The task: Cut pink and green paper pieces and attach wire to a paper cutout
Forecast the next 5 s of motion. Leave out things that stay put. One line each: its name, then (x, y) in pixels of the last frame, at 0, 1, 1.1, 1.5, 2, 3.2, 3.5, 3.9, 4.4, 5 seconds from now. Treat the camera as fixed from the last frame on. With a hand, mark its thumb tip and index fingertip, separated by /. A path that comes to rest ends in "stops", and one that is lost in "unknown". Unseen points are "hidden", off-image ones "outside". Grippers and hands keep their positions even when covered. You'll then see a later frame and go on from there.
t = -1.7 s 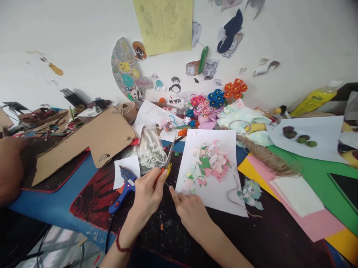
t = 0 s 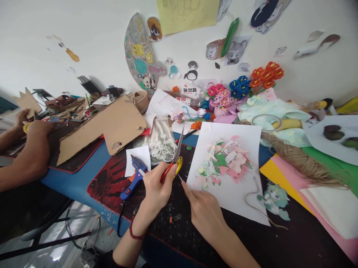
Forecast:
red and yellow handled scissors: (176, 159) (179, 159) (178, 157) (176, 158) (174, 158) (175, 158) (174, 159) (167, 160) (171, 159) (156, 162)
left hand: (174, 168)/(174, 176) (177, 167)/(176, 178) (176, 166)/(176, 175) (174, 167)/(175, 174) (172, 169)/(174, 175) (172, 168)/(174, 175) (171, 170)/(174, 176) (166, 169)/(170, 173) (169, 170)/(171, 174) (155, 174)/(159, 178)
right hand: (198, 203)/(182, 182) (194, 204)/(182, 183) (195, 204)/(182, 183) (196, 203)/(182, 182) (195, 197)/(184, 182) (184, 197)/(179, 184) (184, 198)/(179, 184) (186, 186)/(182, 181) (182, 183)/(181, 179) (188, 177)/(186, 181)

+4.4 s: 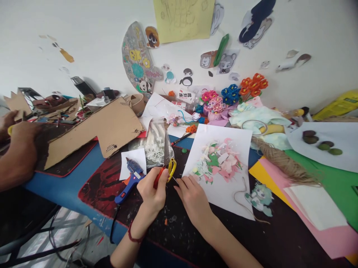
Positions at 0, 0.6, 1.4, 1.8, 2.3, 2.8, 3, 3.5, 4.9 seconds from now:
red and yellow handled scissors: (167, 162) (153, 164) (237, 174) (240, 178) (235, 173) (233, 172) (233, 173) (239, 176) (243, 172)
short piece of brown twine: (240, 204) (240, 204) (241, 196) (239, 196) (239, 194) (239, 197) (238, 197) (236, 198) (236, 200)
left hand: (165, 172)/(167, 176) (152, 176)/(155, 179) (234, 182)/(228, 191) (238, 185)/(229, 194) (235, 179)/(227, 189) (233, 178)/(225, 188) (234, 179)/(225, 188) (239, 183)/(228, 192) (240, 183)/(231, 193)
right hand: (178, 185)/(176, 181) (183, 179)/(181, 182) (241, 203)/(235, 201) (240, 203)/(233, 198) (240, 202)/(235, 199) (239, 202)/(235, 199) (239, 203)/(233, 199) (237, 199)/(233, 202) (238, 194)/(234, 200)

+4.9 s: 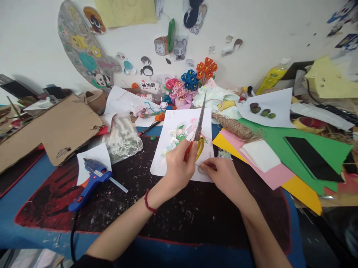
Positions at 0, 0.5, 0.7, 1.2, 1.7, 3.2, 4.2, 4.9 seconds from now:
red and yellow handled scissors: (197, 137) (194, 139) (187, 137) (188, 138) (194, 140) (194, 139) (197, 141) (194, 136)
left hand: (197, 148)/(190, 160) (193, 146)/(188, 159) (187, 143)/(184, 156) (189, 145)/(185, 158) (194, 149)/(189, 161) stops
right hand: (203, 164)/(201, 170) (202, 166)/(201, 169) (202, 168)/(203, 172) (203, 167)/(203, 174) (202, 171)/(202, 177) (203, 166)/(208, 175) stops

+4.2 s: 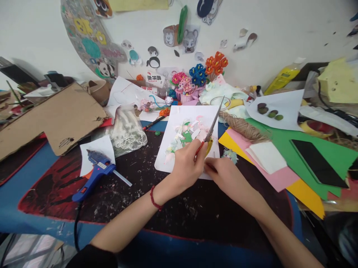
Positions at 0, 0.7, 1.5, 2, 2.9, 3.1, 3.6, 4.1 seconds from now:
red and yellow handled scissors: (207, 139) (204, 133) (195, 133) (205, 138) (201, 138) stops
short piece of brown twine: hidden (204, 170) (202, 168) (206, 173) (214, 181) stops
left hand: (206, 146)/(198, 158) (204, 144)/(198, 157) (196, 139)/(190, 153) (205, 145)/(196, 159) (202, 146)/(195, 158) stops
right hand: (206, 165)/(212, 176) (206, 166)/(213, 175) (211, 171)/(205, 171) (214, 172)/(207, 177) (218, 171)/(214, 169) (216, 170)/(211, 170) (214, 169)/(214, 165) (215, 167)/(212, 166)

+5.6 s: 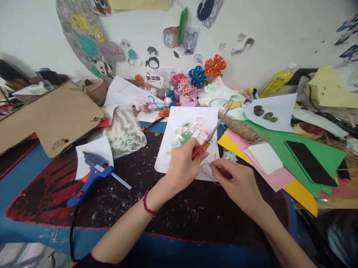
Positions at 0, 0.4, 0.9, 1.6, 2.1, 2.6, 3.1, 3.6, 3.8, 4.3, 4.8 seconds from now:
left hand: (207, 153)/(201, 154) (205, 146)/(198, 157) (207, 147)/(201, 157) (208, 148)/(201, 158) (207, 148)/(199, 158) (207, 150)/(199, 159) (209, 150)/(201, 160) (205, 147)/(198, 158) (207, 149)/(198, 160) stops
right hand: (214, 167)/(213, 173) (207, 169)/(214, 177) (208, 171)/(211, 176) (208, 172)/(211, 178) stops

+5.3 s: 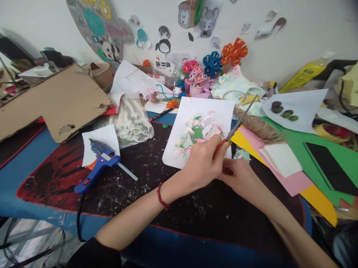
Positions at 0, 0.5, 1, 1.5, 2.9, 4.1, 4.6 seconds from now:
red and yellow handled scissors: (228, 138) (231, 140) (229, 139) (226, 136) (229, 134) (185, 132) (177, 134)
short thin metal wire: hidden hidden hidden hidden hidden (217, 123) (189, 105)
left hand: (228, 145)/(218, 157) (231, 147)/(221, 158) (231, 147)/(218, 158) (226, 143)/(215, 154) (230, 141)/(219, 153) (184, 122)/(180, 133) (175, 122)/(174, 124)
right hand: (217, 170)/(223, 177) (217, 170)/(222, 177) (218, 171)/(224, 177) (218, 169)/(226, 176) (218, 171)/(224, 177) (220, 129)/(216, 129) (191, 108)/(189, 113)

